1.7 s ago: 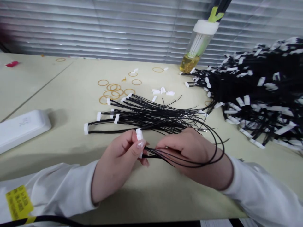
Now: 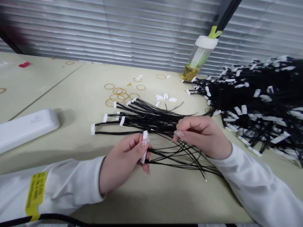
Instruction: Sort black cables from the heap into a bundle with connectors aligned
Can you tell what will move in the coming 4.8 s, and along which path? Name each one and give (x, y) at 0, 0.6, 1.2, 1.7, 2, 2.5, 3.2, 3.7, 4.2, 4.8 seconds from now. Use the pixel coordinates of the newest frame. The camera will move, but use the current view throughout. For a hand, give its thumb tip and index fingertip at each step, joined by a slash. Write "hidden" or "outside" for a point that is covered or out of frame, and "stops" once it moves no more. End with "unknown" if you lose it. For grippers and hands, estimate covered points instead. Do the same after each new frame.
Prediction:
black cable harness with white connectors: (169, 156) (169, 157) (168, 164) (170, 160) (162, 153) (161, 156) (171, 153) (171, 158) (168, 160) (167, 164)
left hand: (152, 140)/(149, 150) (154, 142)/(150, 153) (157, 151)/(153, 162) (154, 144)/(151, 155) (151, 138)/(149, 149) (152, 141)/(151, 151) (151, 139)/(150, 149) (154, 147)/(152, 157) (154, 149)/(152, 160) (156, 152)/(152, 165)
right hand: (175, 134)/(179, 140) (173, 132)/(177, 140) (166, 141)/(163, 147) (170, 133)/(165, 134) (170, 152)/(176, 157) (165, 153)/(171, 159) (212, 113)/(208, 103) (179, 135)/(175, 134) (172, 140)/(181, 153) (168, 142)/(165, 147)

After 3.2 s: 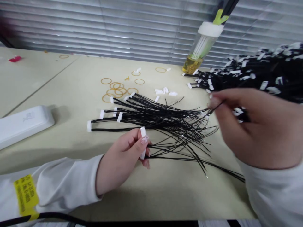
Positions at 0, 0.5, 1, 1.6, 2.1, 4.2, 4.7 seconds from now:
black cable harness with white connectors: (170, 150) (170, 156) (167, 158) (167, 162) (166, 167) (176, 165) (172, 161)
left hand: (149, 136)/(148, 146) (153, 144)/(150, 154) (153, 146)/(150, 158) (155, 149)/(150, 163) (156, 151)/(150, 163) (155, 149)/(148, 159) (156, 145)/(149, 154)
right hand: (217, 107)/(212, 95) (180, 131)/(175, 131) (172, 136)/(181, 150) (168, 139)/(165, 144) (168, 142)/(162, 147) unknown

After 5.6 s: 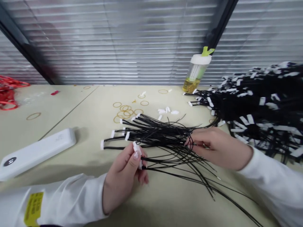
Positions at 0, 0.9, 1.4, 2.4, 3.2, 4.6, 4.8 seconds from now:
black cable harness with white connectors: (173, 161) (170, 160) (167, 167) (165, 179) (192, 177) (171, 159) (170, 161)
left hand: (143, 149)/(143, 158) (142, 143)/(143, 152) (148, 149)/(149, 159) (152, 162)/(149, 175) (161, 168)/(171, 173) (148, 147)/(147, 158) (149, 147)/(148, 158)
right hand: (191, 147)/(189, 152) (202, 134)/(200, 132) (188, 144)/(182, 126) (166, 156)/(162, 159) outside (205, 140)/(209, 144) (239, 115)/(230, 97)

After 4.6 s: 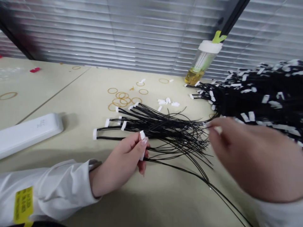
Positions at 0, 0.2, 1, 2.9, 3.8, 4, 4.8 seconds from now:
black cable harness with white connectors: (173, 153) (174, 156) (165, 167) (168, 139) (168, 160) stops
left hand: (148, 140)/(146, 151) (148, 140)/(147, 151) (153, 152)/(149, 167) (143, 131)/(144, 139) (148, 141)/(150, 153) stops
right hand: (212, 135)/(215, 139) (266, 110)/(260, 87) (165, 146)/(165, 153) (243, 104)/(242, 88) (178, 144)/(178, 150) (177, 146)/(177, 152) (174, 150)/(174, 157)

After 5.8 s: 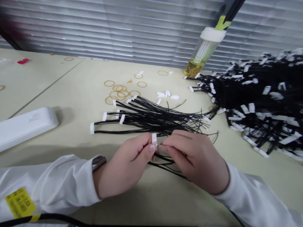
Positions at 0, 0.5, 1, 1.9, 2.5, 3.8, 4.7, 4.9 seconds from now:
black cable harness with white connectors: (166, 161) (168, 163) (158, 150) (175, 149) (168, 159) (173, 160) (171, 135) (172, 135)
left hand: (157, 144)/(153, 158) (158, 143)/(154, 157) (149, 130)/(150, 142) (150, 132)/(151, 142) (155, 140)/(151, 153) (155, 137)/(153, 149) (146, 125)/(146, 132) (146, 125)/(146, 133)
right hand: (167, 145)/(166, 153) (168, 144)/(162, 150) (163, 157)/(167, 164) unknown

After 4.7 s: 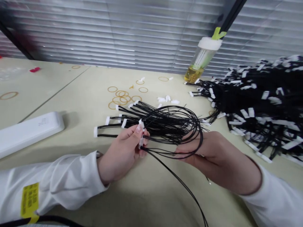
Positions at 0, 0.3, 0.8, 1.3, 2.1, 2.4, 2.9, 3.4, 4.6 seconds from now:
black cable harness with white connectors: (170, 139) (171, 138) (167, 138) (170, 145) (167, 156) (166, 156) (165, 166) (165, 161) (165, 140)
left hand: (147, 128)/(147, 136) (147, 129)/(147, 136) (143, 127)/(144, 132) (146, 127)/(148, 137) (148, 133)/(150, 144) (151, 134)/(150, 145) (155, 144)/(153, 155) (158, 145)/(157, 154) (147, 125)/(148, 134)
right hand: (178, 155)/(177, 161) (180, 153)/(176, 156) (192, 171)/(178, 163) unknown

